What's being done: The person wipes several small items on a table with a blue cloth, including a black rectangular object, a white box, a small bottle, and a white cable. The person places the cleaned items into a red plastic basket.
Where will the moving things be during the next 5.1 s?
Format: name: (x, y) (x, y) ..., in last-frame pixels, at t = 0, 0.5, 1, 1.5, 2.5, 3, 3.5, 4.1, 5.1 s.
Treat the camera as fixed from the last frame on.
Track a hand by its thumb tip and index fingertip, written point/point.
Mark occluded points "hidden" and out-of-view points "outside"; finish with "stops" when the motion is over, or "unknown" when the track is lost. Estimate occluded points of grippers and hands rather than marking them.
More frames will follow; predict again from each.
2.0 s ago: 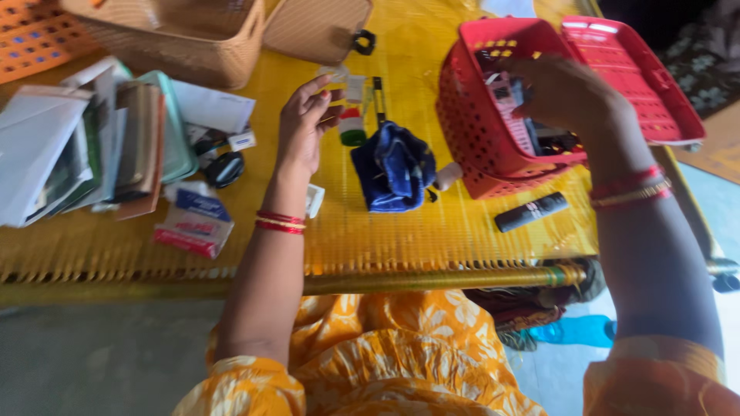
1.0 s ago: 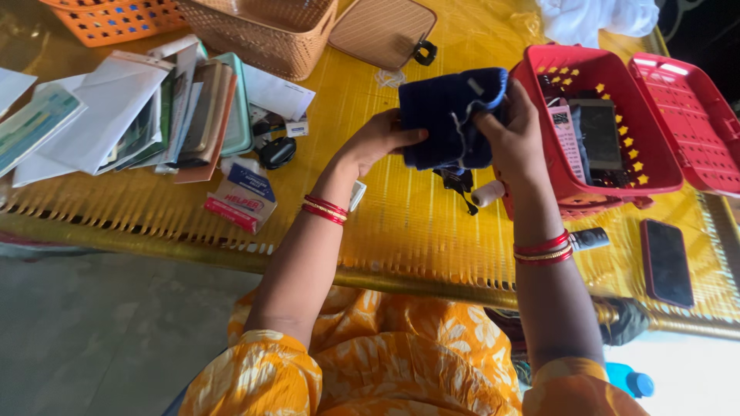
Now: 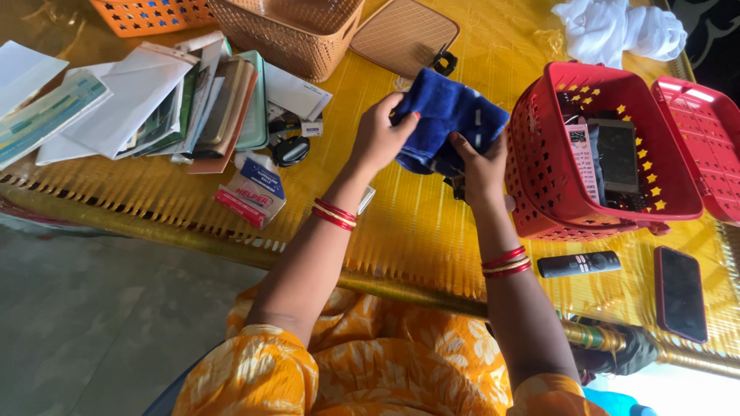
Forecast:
blue cloth: (449, 120) (475, 117) (476, 123) (485, 127) (480, 126) (494, 124) (503, 128) (487, 129) (418, 142)
white plastic holder: (365, 200) (365, 200) (377, 192) (395, 152) (373, 145) (340, 182) (315, 173) stops
small white printed box: (311, 128) (311, 128) (311, 128) (311, 128) (311, 128) (311, 128) (348, 121) (396, 111) (438, 117)
left hand: (417, 115)/(410, 101) (446, 163)/(464, 123) (385, 195)/(366, 151) (394, 148)/(397, 132) (392, 144)/(375, 130) (345, 190)/(346, 166) (337, 132)/(328, 129) (401, 120)/(375, 98) (417, 130)/(405, 124)
right hand: (454, 135)/(473, 121) (469, 128)/(480, 112) (475, 125)/(487, 113) (477, 129)/(509, 108) (477, 125)/(483, 125) (489, 122)/(498, 115) (503, 122)/(505, 118) (485, 129)/(493, 117) (426, 165)/(428, 137)

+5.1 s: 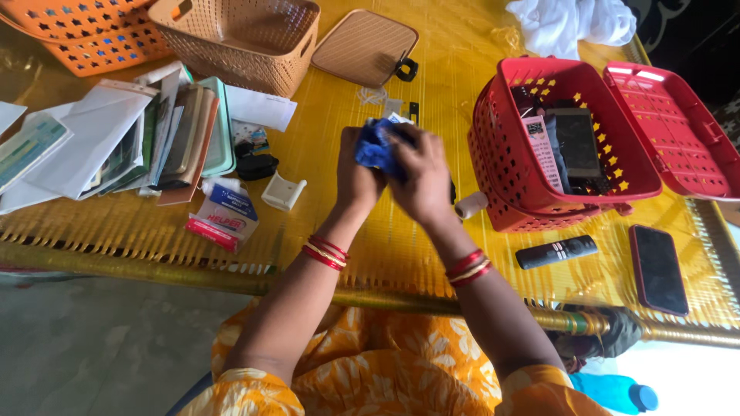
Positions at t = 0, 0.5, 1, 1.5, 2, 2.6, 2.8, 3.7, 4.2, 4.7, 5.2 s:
blue cloth: (379, 147) (428, 126) (429, 129) (407, 122) (357, 152) (420, 135) (421, 134) (390, 142) (412, 150) (379, 151) (417, 145)
small white printed box: (397, 120) (399, 139) (392, 132) (383, 125) (345, 100) (401, 135) (399, 135) (381, 130) (370, 127) (368, 117) (371, 129)
left hand: (381, 134)/(369, 129) (400, 155)/(391, 124) (401, 148)/(386, 124) (375, 136)/(388, 132) (330, 116)/(350, 110) (385, 145)/(377, 112) (384, 146)/(382, 115) (389, 155)/(379, 119) (374, 148)/(362, 107) stops
right hand: (393, 168)/(390, 140) (433, 125)/(439, 119) (415, 131)/(438, 121) (403, 143)/(417, 107) (369, 178)/(357, 146) (410, 139)/(415, 119) (410, 141)/(414, 122) (401, 167)/(383, 129) (410, 160)/(403, 145) (387, 178)/(370, 137) (423, 156)/(409, 141)

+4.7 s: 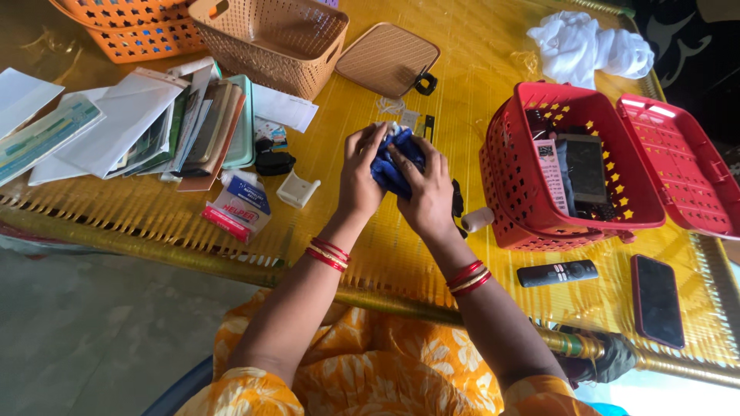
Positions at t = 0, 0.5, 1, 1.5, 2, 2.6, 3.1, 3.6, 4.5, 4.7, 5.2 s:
blue cloth: (397, 162) (434, 159) (424, 157) (430, 149) (444, 152) (372, 171) (434, 155) (449, 155) (415, 151) (403, 158) (422, 146)
small white printed box: (390, 128) (391, 140) (399, 146) (406, 151) (374, 132) (381, 131) (389, 142) (396, 147) (395, 169) (394, 167) (389, 160)
left hand: (388, 162)/(386, 123) (390, 160)/(384, 123) (409, 167)/(398, 130) (411, 172)/(405, 141) (368, 140)/(375, 133) (363, 141)/(391, 140) (372, 151)/(390, 144) (383, 160)/(396, 146) (404, 178)/(397, 138) (396, 167)/(388, 124) (393, 175)/(387, 131)
right hand: (402, 189)/(390, 147) (439, 171)/(426, 155) (423, 169)/(422, 141) (427, 158)/(426, 139) (441, 148)/(444, 133) (382, 194)/(369, 162) (438, 150)/(439, 140) (461, 139)/(450, 142) (414, 174)/(410, 135) (408, 180)/(395, 149) (425, 176)/(417, 133)

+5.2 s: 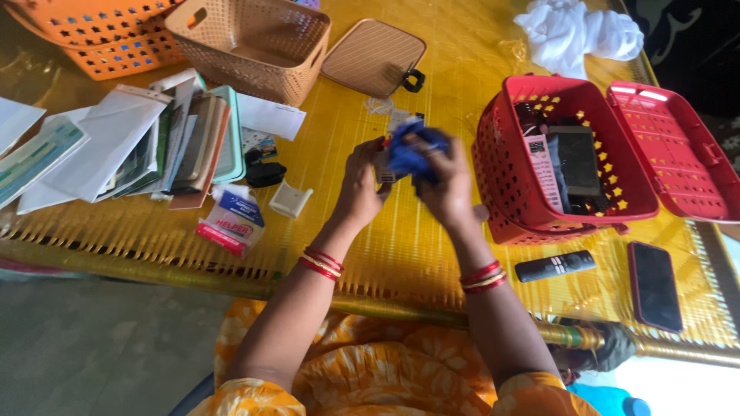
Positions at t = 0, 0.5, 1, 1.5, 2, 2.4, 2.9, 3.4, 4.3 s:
blue cloth: (415, 151) (379, 198) (407, 213) stops
small white printed box: (384, 166) (366, 144) (387, 156) (378, 157) (383, 155) (381, 150) (378, 151) (383, 149) (394, 145)
purple sharpener top: hidden hidden hidden hidden hidden (374, 147) (373, 149) (381, 151) (397, 155)
left hand: (388, 181)/(380, 138) (371, 164)/(351, 129) (396, 181)/(375, 139) (384, 168)/(369, 136) (379, 168)/(374, 139) (374, 165)/(370, 133) (365, 166)/(365, 132) (383, 157)/(393, 135) (377, 151)/(393, 129)
right hand: (421, 181)/(410, 140) (380, 223)/(374, 187) (402, 164)/(412, 146) (390, 172)/(375, 141) (386, 171)/(382, 141) (407, 141)/(413, 110) (384, 162)/(394, 159) (394, 165)/(386, 146) (405, 167)/(395, 150)

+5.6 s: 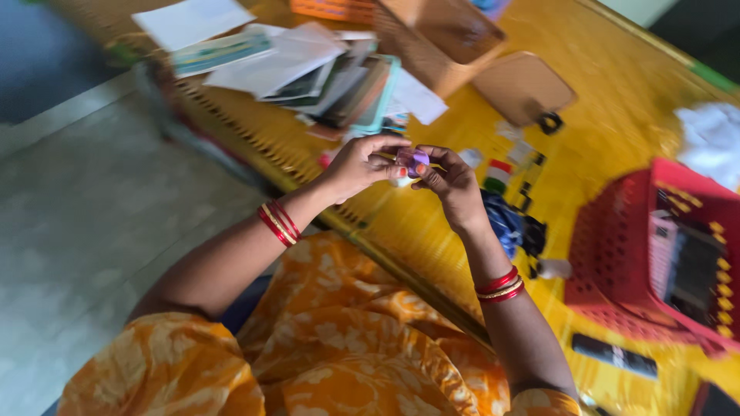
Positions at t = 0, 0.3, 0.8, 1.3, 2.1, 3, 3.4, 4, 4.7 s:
purple sharpener top: (420, 163) (336, 154) (276, 148) (237, 168) (285, 158) (473, 179) (463, 179) (269, 171) (333, 159)
translucent pink sharpener cup: (404, 158) (318, 153) (179, 180) (126, 186) (244, 165) (445, 169) (409, 144) (188, 90) (278, 132)
left hand: (403, 171)/(410, 145) (322, 168)/(327, 142) (183, 193)/(181, 165) (124, 195)/(110, 153) (242, 182)/(244, 152) (446, 184)/(450, 155) (409, 159)/(411, 131) (200, 106)/(183, 73) (282, 152)/(282, 116)
right hand: (421, 167)/(419, 151) (335, 169)/(333, 148) (279, 158)/(273, 136) (240, 180)/(234, 157) (287, 173)/(284, 144) (475, 193)/(478, 166) (473, 189)/(469, 160) (273, 182)/(261, 162) (350, 165)/(334, 143)

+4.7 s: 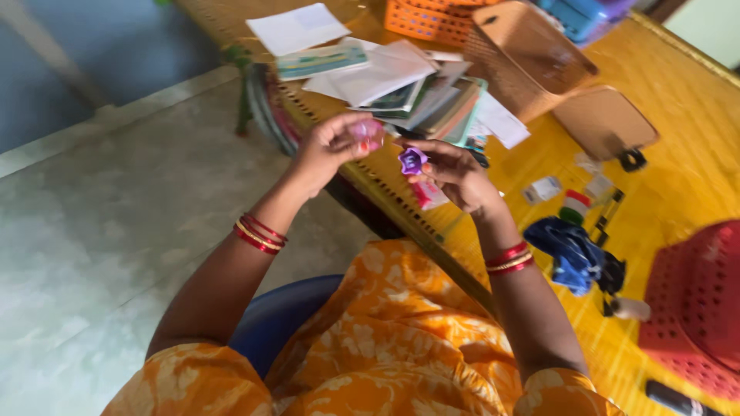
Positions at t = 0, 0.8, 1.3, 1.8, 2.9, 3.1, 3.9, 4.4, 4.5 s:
purple sharpener top: (413, 161) (551, 190) (574, 186) (578, 184) (569, 184) (569, 184) (571, 185) (612, 192) (624, 194)
translucent pink sharpener cup: (365, 131) (535, 180) (555, 175) (557, 176) (552, 175) (551, 177) (557, 178) (599, 187) (608, 187)
left hand: (366, 149)/(371, 117) (535, 193)/(544, 165) (552, 190)/(562, 160) (550, 189)/(566, 161) (548, 188)/(566, 163) (547, 189)/(567, 164) (554, 192)/(575, 160) (555, 200)/(572, 162) (545, 203)/(551, 165)
right hand: (428, 169)/(415, 146) (547, 201)/(558, 181) (563, 197)/(581, 178) (566, 197)/(585, 176) (560, 196)/(575, 176) (559, 196)/(571, 176) (580, 194)/(577, 174) (599, 196)/(618, 185) (616, 200)/(636, 191)

